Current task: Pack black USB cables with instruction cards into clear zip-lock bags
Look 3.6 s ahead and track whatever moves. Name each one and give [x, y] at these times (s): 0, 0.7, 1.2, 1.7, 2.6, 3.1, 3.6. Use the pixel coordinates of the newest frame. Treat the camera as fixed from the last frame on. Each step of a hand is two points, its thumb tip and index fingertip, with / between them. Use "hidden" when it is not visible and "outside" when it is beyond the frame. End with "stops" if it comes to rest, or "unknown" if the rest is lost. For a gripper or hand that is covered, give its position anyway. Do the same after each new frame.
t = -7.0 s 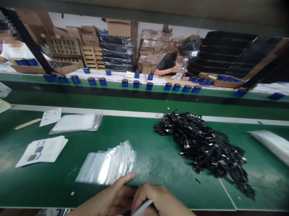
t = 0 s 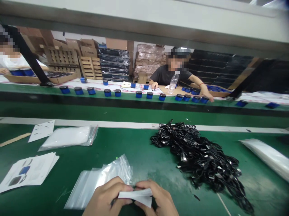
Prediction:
stack of folded instruction cards: [135, 196] [135, 199] [133, 192] [131, 147] [133, 142] stops
loose pile of clear zip-lock bags: [99, 180] [99, 180] [99, 180] [99, 180] [99, 180] [99, 180] [114, 186]
left hand: [126, 192]/[134, 197] [123, 192]/[130, 199] [122, 192]/[129, 198] [125, 152]/[126, 140] [137, 151]/[127, 123] [123, 156]/[113, 122] [112, 205]/[115, 162]
right hand: [139, 200]/[135, 190] [136, 198]/[133, 195] [138, 195]/[135, 196] [129, 157]/[133, 139] unknown

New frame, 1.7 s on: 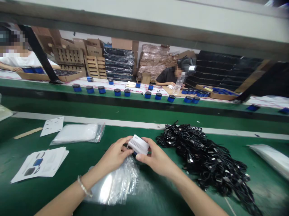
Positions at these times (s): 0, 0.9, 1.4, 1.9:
loose pile of clear zip-lock bags: [113, 183] [113, 183] [113, 183] [127, 182]
left hand: [133, 150]/[133, 139] [144, 150]/[134, 122] [130, 154]/[121, 121] [119, 200]/[123, 159]

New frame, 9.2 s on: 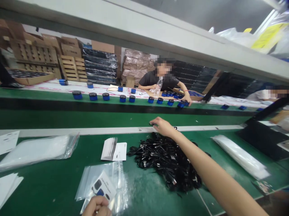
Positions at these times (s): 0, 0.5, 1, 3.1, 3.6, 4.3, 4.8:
clear zip-lock bag: hidden hidden [92, 199] [103, 200] outside outside outside
folded instruction card: hidden hidden hidden [100, 205] outside outside outside
coiled black USB cable: [154, 125] [152, 130] [116, 215] [105, 198] outside stops
right hand: [151, 129]/[150, 125] [151, 132]/[149, 128] outside [121, 209]/outside outside outside/[117, 212] [123, 200]/[122, 211]

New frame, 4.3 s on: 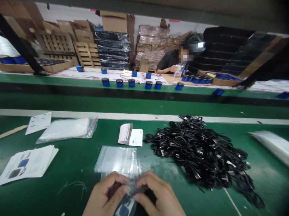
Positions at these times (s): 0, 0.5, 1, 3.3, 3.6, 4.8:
loose pile of clear zip-lock bags: [119, 163] [119, 163] [119, 163] [114, 169] [120, 168] [121, 167]
folded instruction card: [126, 207] [129, 207] [132, 205] hidden hidden hidden
left hand: [129, 182]/[129, 188] [121, 184]/[124, 191] [122, 186]/[122, 198] [109, 193]/[112, 172] [114, 173]/[122, 166] unknown
right hand: [138, 197]/[135, 193] [141, 184]/[140, 193] [144, 182]/[144, 193] [124, 186]/[121, 177] [130, 189]/[130, 175] [128, 192]/[133, 201]

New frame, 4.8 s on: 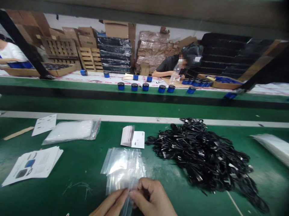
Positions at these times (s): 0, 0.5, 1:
clear zip-lock bag: [126, 201] [124, 204] [120, 190]
right hand: [131, 193]/[136, 202] [126, 200]/[126, 207] [131, 198]/[125, 200]

